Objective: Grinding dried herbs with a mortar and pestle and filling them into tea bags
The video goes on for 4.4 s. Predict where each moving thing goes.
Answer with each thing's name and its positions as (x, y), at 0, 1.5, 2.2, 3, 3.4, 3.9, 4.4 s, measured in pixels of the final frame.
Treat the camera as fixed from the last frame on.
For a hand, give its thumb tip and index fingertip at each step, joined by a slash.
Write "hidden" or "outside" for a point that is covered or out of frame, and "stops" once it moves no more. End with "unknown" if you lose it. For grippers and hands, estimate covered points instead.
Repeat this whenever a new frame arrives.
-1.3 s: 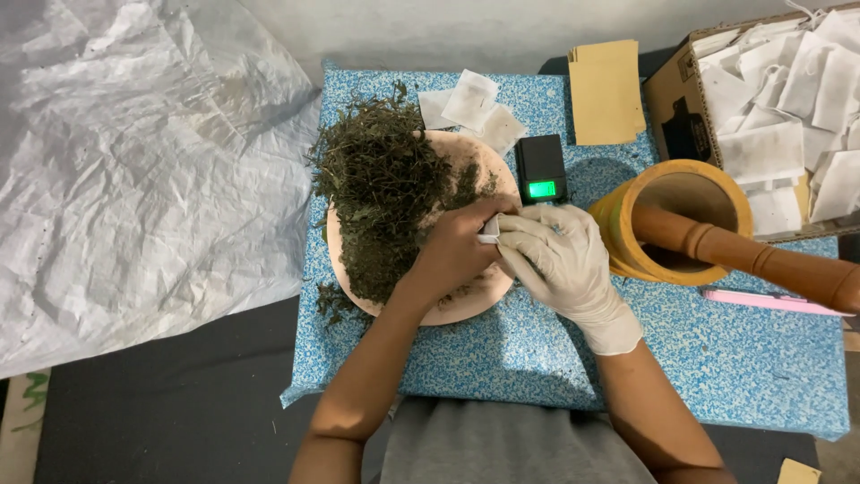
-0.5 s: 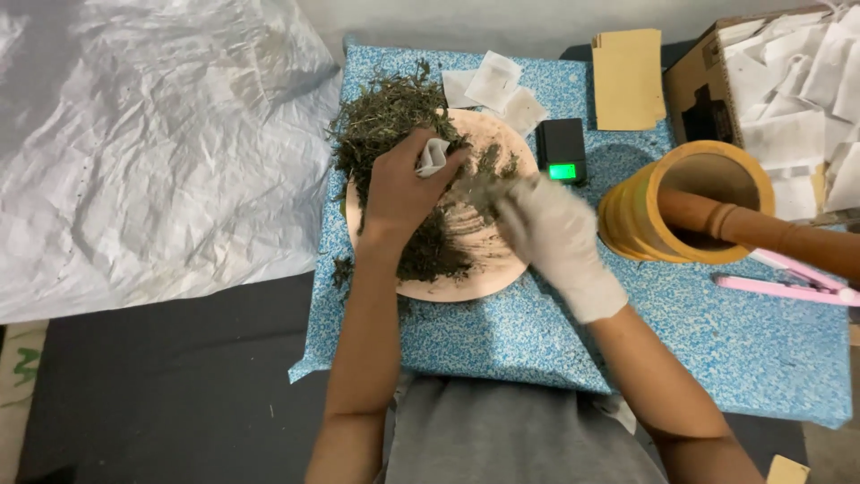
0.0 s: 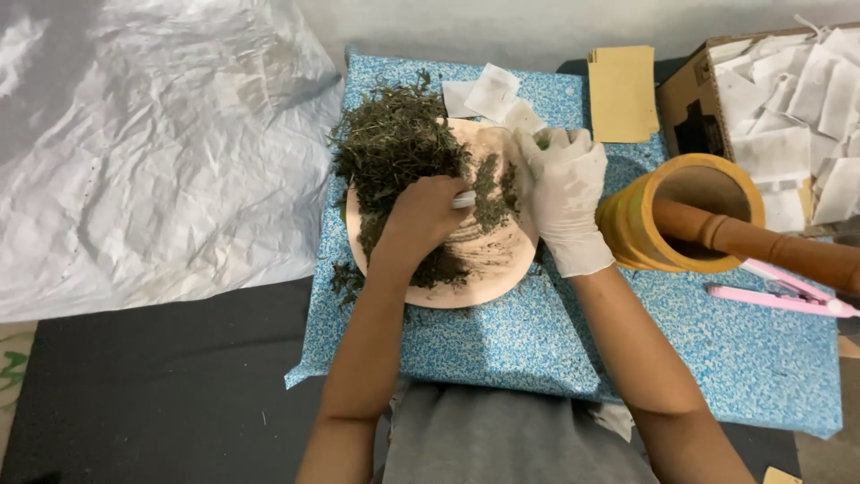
white tea bag: (464, 200) (467, 179) (492, 199) (479, 182) (471, 173) (473, 204) (484, 212)
clear plastic spoon: hidden (509, 180) (514, 189) (495, 165) (507, 147) (514, 178) (519, 199)
left hand: (470, 209)/(468, 198) (484, 173)/(477, 162) (495, 199)/(507, 183) (505, 184)/(493, 158) (498, 171)/(490, 160) (474, 212)/(470, 197) (473, 220)/(484, 201)
right hand: (523, 143)/(525, 140) (538, 187)/(539, 179) (549, 185)/(550, 193) (549, 129)/(551, 142) (520, 130)/(542, 141) (540, 172)/(561, 180) (536, 210)/(539, 212)

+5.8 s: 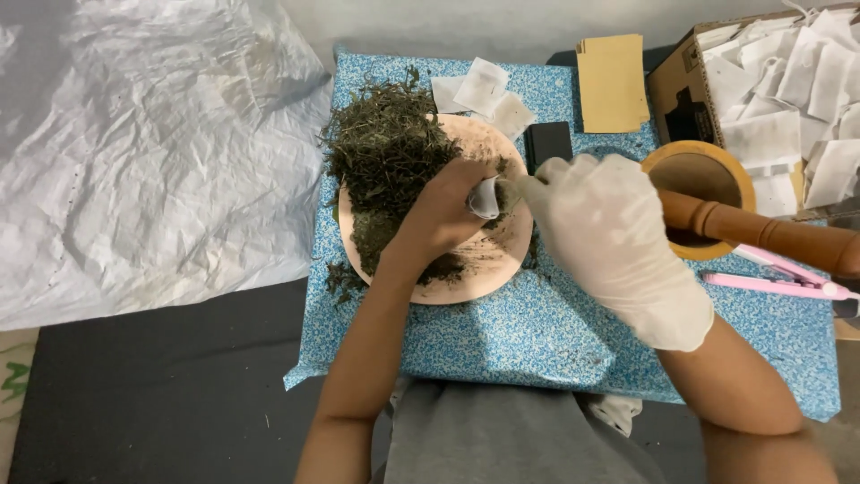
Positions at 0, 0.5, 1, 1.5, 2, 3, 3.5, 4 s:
white tea bag: (484, 199) (474, 178) (471, 178) (449, 173) (489, 177) (557, 131) (812, 89) (812, 89)
clear plastic spoon: (508, 177) (499, 174) (491, 170) (484, 167) hidden hidden hidden hidden
left hand: (491, 206)/(494, 176) (502, 201)/(494, 157) (497, 185)/(484, 151) (475, 175)/(477, 121) (498, 185)/(500, 134) (548, 117)/(537, 110) (519, 145)/(518, 125) (522, 152)/(528, 137)
right hand: (541, 181)/(538, 187) (533, 170)/(544, 193) (547, 104)/(561, 166) (505, 192)/(495, 178) (517, 175)/(518, 171) (507, 263)/(500, 249) (502, 267)/(493, 251) (500, 267)/(489, 253)

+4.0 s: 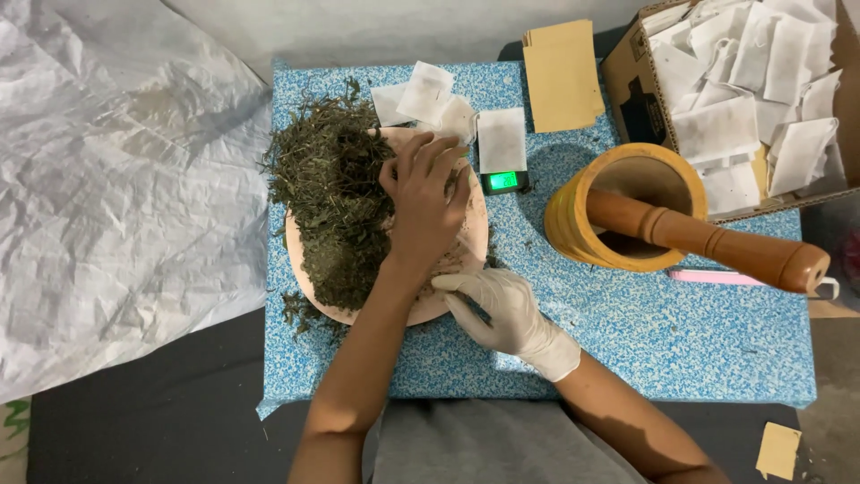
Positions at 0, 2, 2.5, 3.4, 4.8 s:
translucent plastic bucket with pink flower print: (844, 249) (844, 249) (844, 249) (844, 249) outside
left hand: (465, 167)/(469, 151) outside (459, 173)/(463, 147) (484, 209)/(484, 193) outside
right hand: (449, 291)/(436, 278) (496, 253)/(505, 236) (502, 226)/(523, 185) (498, 235)/(524, 187) outside

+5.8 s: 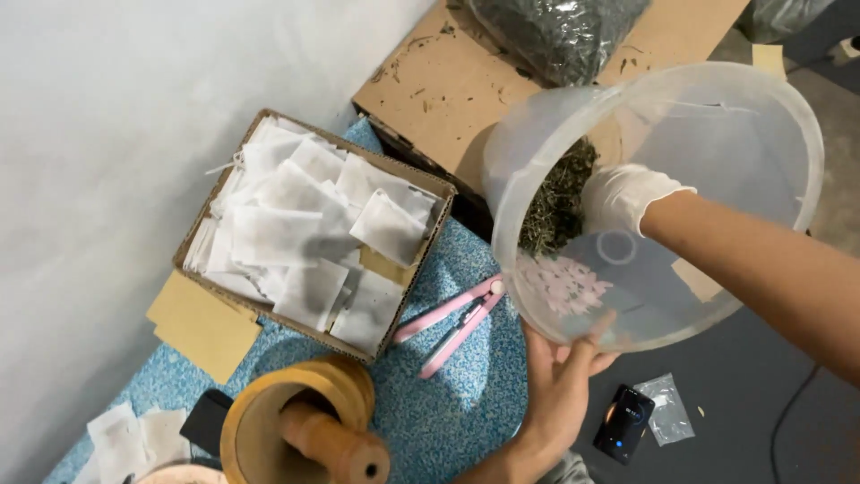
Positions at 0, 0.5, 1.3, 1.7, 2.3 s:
translucent plastic bucket with pink flower print: (652, 204) (664, 205) (658, 200) (644, 199) (617, 183)
left hand: (591, 339)/(539, 279) (603, 343)/(548, 283) (601, 341)/(542, 274) (595, 339)/(565, 279) (608, 308)/(570, 246)
right hand: (611, 203)/(617, 208) (605, 215)/(610, 228) (605, 215)/(599, 216) (529, 159)/(550, 164) (548, 143)/(539, 117)

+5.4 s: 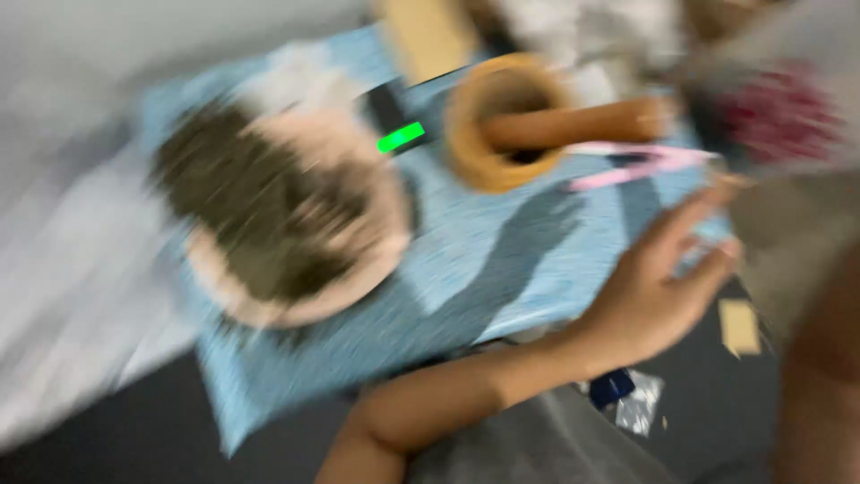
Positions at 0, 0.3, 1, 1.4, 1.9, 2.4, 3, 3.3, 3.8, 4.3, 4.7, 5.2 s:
handful of dried herbs: hidden hidden (307, 212) (306, 209) (314, 210) (315, 205) (324, 203) (317, 208) (303, 217) (317, 212) (321, 206) (321, 206)
left hand: (730, 243)/(733, 184) (494, 243)/(513, 209) (286, 213)/(289, 181) (305, 216)/(299, 193) (313, 192)/(316, 186) (289, 195)/(297, 180) (315, 200)/(307, 182) (304, 197)/(301, 177) (287, 204)/(291, 191) (308, 206)/(304, 188) (328, 219)/(322, 200) (325, 212)/(319, 214)

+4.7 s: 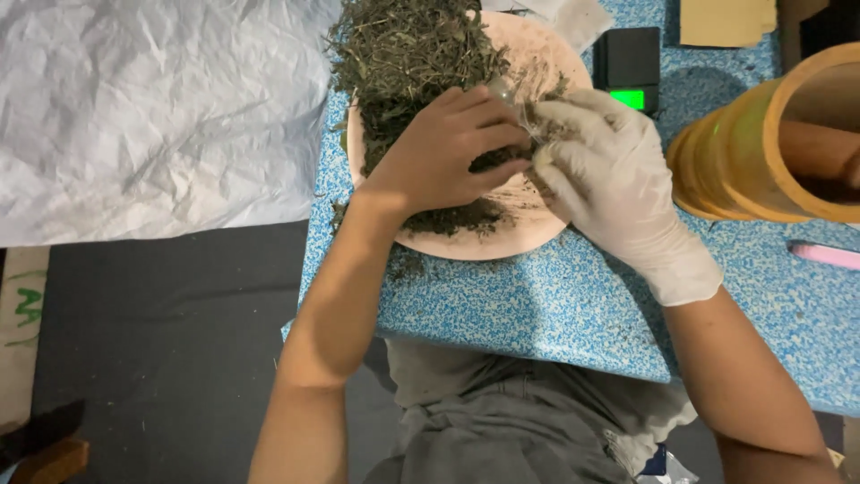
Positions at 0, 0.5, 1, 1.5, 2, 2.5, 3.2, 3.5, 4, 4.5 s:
handful of dried herbs: (527, 151) (527, 150) (526, 160) (510, 155) (500, 156) (502, 156) (513, 158) (514, 157) (503, 157) (499, 157)
left hand: (527, 167)/(527, 145) (531, 159)/(518, 158) (529, 157)/(519, 159) (500, 118)/(495, 111) (464, 101)/(456, 95) (427, 145)/(422, 145) (483, 149)/(493, 143) (485, 155)/(488, 151) (478, 124)/(475, 123) (442, 86)/(437, 97)
right hand: (535, 158)/(549, 167) (534, 162)/(541, 141) (539, 157)/(544, 146) (572, 146)/(578, 163) (538, 154)/(529, 139) (538, 155)/(542, 138) (538, 157)/(539, 138) (538, 156)/(541, 138) (540, 154)/(550, 146) (433, 167)/(428, 160)

